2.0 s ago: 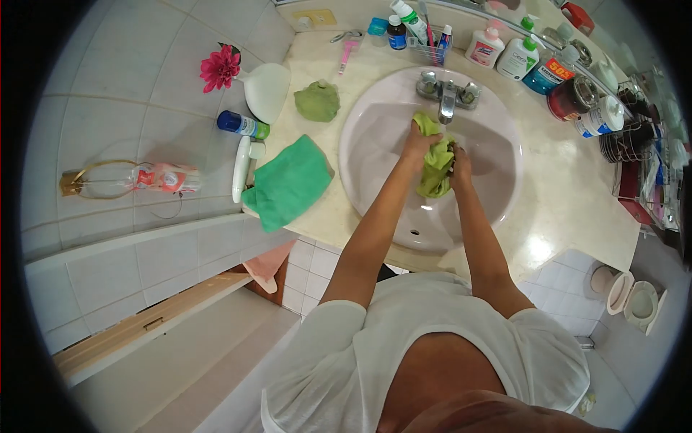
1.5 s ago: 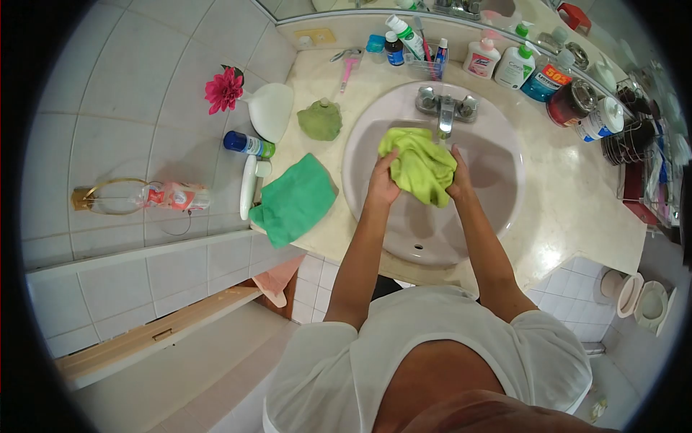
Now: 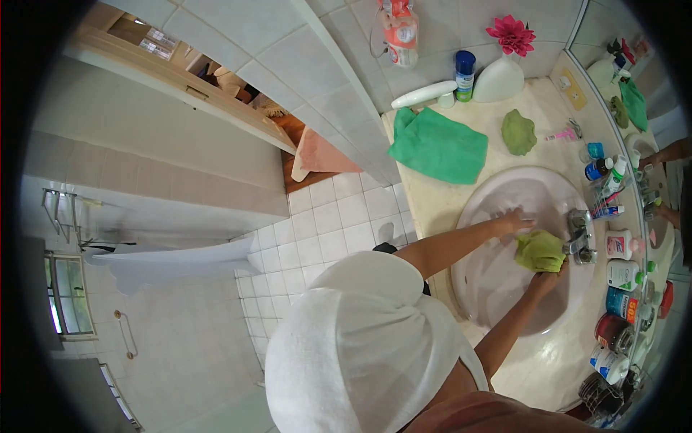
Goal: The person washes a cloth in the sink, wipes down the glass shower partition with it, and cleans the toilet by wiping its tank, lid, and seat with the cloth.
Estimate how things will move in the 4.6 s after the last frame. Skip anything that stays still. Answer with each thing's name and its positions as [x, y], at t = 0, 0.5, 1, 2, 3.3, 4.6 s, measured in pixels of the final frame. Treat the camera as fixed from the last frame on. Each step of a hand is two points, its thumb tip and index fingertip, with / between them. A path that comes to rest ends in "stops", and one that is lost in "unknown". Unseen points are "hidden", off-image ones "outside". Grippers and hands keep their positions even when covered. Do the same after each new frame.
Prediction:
lime green cloth: [540, 251] [538, 260] [544, 258] [541, 253] [549, 277] hidden
left hand: [533, 230]/[524, 221] [556, 243]/[549, 230] [549, 258]/[554, 244] [553, 243]/[552, 237] [553, 280]/[564, 270] [511, 286]/[513, 281]
right hand: [561, 258]/[564, 249] [537, 273]/[539, 264] [559, 265]/[548, 250] [558, 254]/[561, 251] [553, 270]/[550, 258] [488, 260]/[488, 259]

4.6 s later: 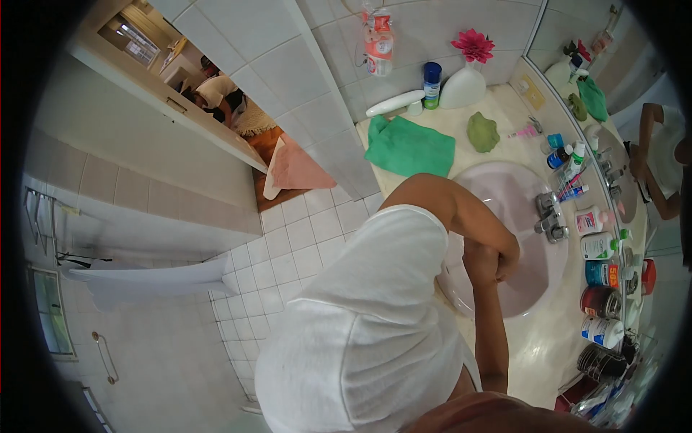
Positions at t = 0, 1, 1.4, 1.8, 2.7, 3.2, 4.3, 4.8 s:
lime green cloth: hidden [485, 219] [452, 221] [448, 209] [431, 192] [438, 195] [435, 361] outside
left hand: [490, 272]/[492, 267] [509, 198]/[511, 200] [476, 195]/[479, 197] [472, 186]/[476, 187] [452, 165]/[456, 169] [459, 169]/[463, 173] [429, 351]/[464, 355] outside
right hand: [467, 243]/[466, 242] [525, 255]/[546, 237] [562, 237]/[563, 231] [563, 231]/[562, 232] [559, 228]/[561, 230] [564, 230]/[562, 231] [428, 386]/[447, 370] outside

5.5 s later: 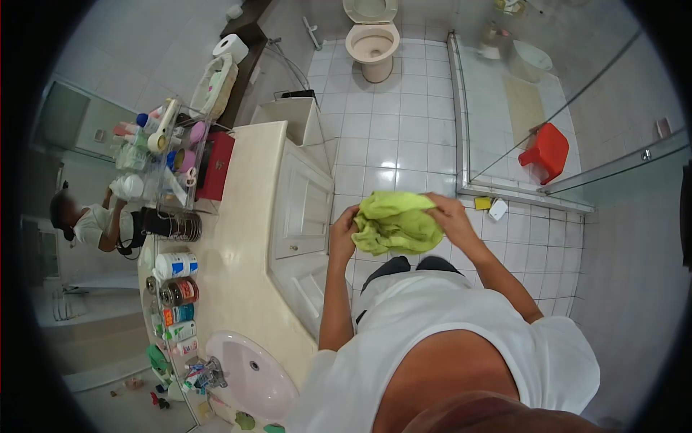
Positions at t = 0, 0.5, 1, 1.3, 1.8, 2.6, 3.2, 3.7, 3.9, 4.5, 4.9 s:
lime green cloth: [397, 223] [450, 69] [398, 35] [387, 11] [394, 3] [361, 3] [367, 18] outside outside outside outside
off-white toilet seat: [371, 12] [371, 12] [371, 12] [371, 12] [371, 12] [371, 12] [371, 12] [381, 11] [379, 23] hidden hidden
left hand: [358, 224]/[357, 205] [397, 81]/[397, 87] [371, 31]/[387, 36] [381, 5]/[388, 9] outside/[396, 0] [359, 25]/[355, 30] outside outside outside stops
right hand: [425, 211]/[417, 202] [456, 64]/[449, 64] [413, 20]/[409, 25] [409, 8]/[414, 13] outside/[400, 4] [360, 1]/[361, 2] [369, 15]/[370, 17] outside outside outside outside

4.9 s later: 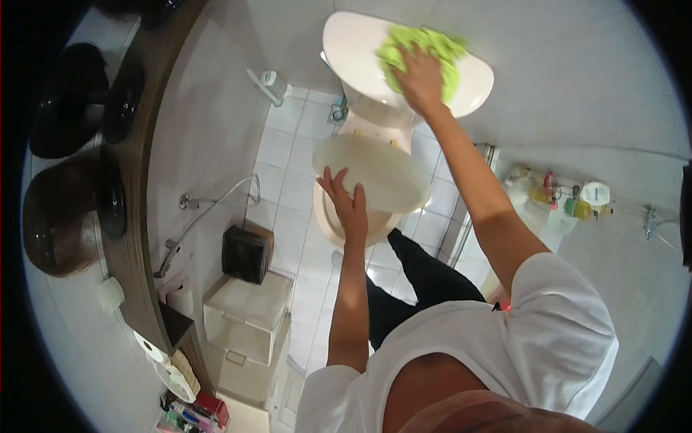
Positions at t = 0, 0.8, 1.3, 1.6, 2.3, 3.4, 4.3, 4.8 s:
lime green cloth: [422, 61] [377, 161] [328, 185] [392, 147] [401, 144] [413, 192] [436, 142] [441, 142]
off-white toilet lid: [372, 173] [360, 200] [367, 197] [364, 202] [357, 209] [358, 174] [390, 117] [396, 120]
off-white toilet seat: hidden hidden hidden hidden hidden [369, 212] [362, 195] [363, 194]
left hand: [359, 187]/[346, 170] [322, 231]/[322, 215] [328, 224]/[324, 213] [328, 224]/[326, 211] [328, 231]/[334, 220] [341, 192]/[333, 182] [336, 235]/[326, 233] [373, 116]/[375, 99]
right hand: [395, 67]/[402, 45] [371, 173]/[377, 157] [331, 206]/[321, 189] [390, 153]/[394, 143] [404, 151]/[403, 140] [413, 211]/[415, 187] [434, 136]/[442, 125] [448, 136]/[453, 128]

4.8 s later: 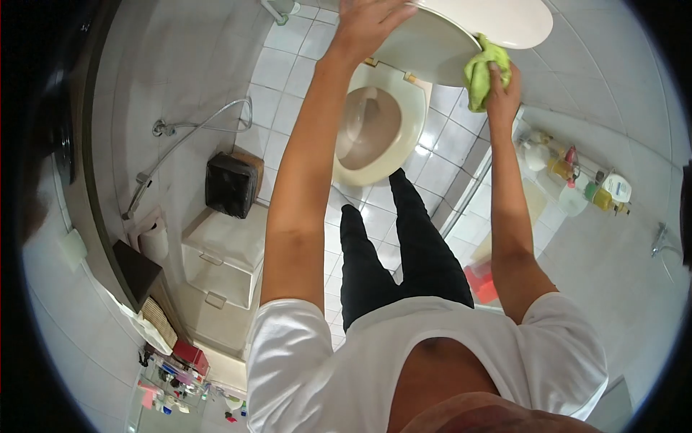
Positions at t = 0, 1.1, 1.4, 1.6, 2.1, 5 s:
lime green cloth: [486, 71] [385, 31] [409, 88] [413, 109] [423, 96] hidden
off-white toilet lid: [422, 45] [448, 41] [434, 53] [432, 59] [435, 61] hidden
left hand: [406, 12]/outside outside [428, 6]/outside [431, 9]/outside [426, 5]/outside unknown
right hand: [498, 65]/[503, 59] [387, 25]/[384, 16] [417, 97]/[407, 84] [413, 126]/[408, 113] [431, 109]/[431, 100] unknown

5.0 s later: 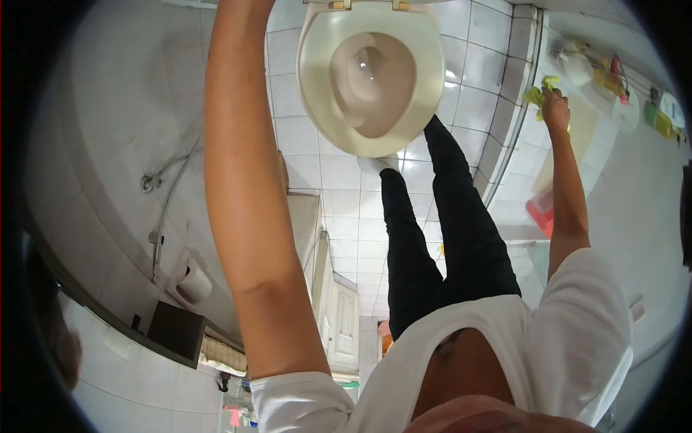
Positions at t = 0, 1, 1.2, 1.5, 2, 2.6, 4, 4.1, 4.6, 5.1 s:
lime green cloth: hidden [434, 23] [450, 37] [417, 138] [418, 113] [455, 158] [324, 45] [335, 11] [410, 2] [292, 46]
off-white toilet lid: hidden outside outside outside [349, 48] [359, 91] [360, 81] [353, 83] [355, 78] [351, 85]

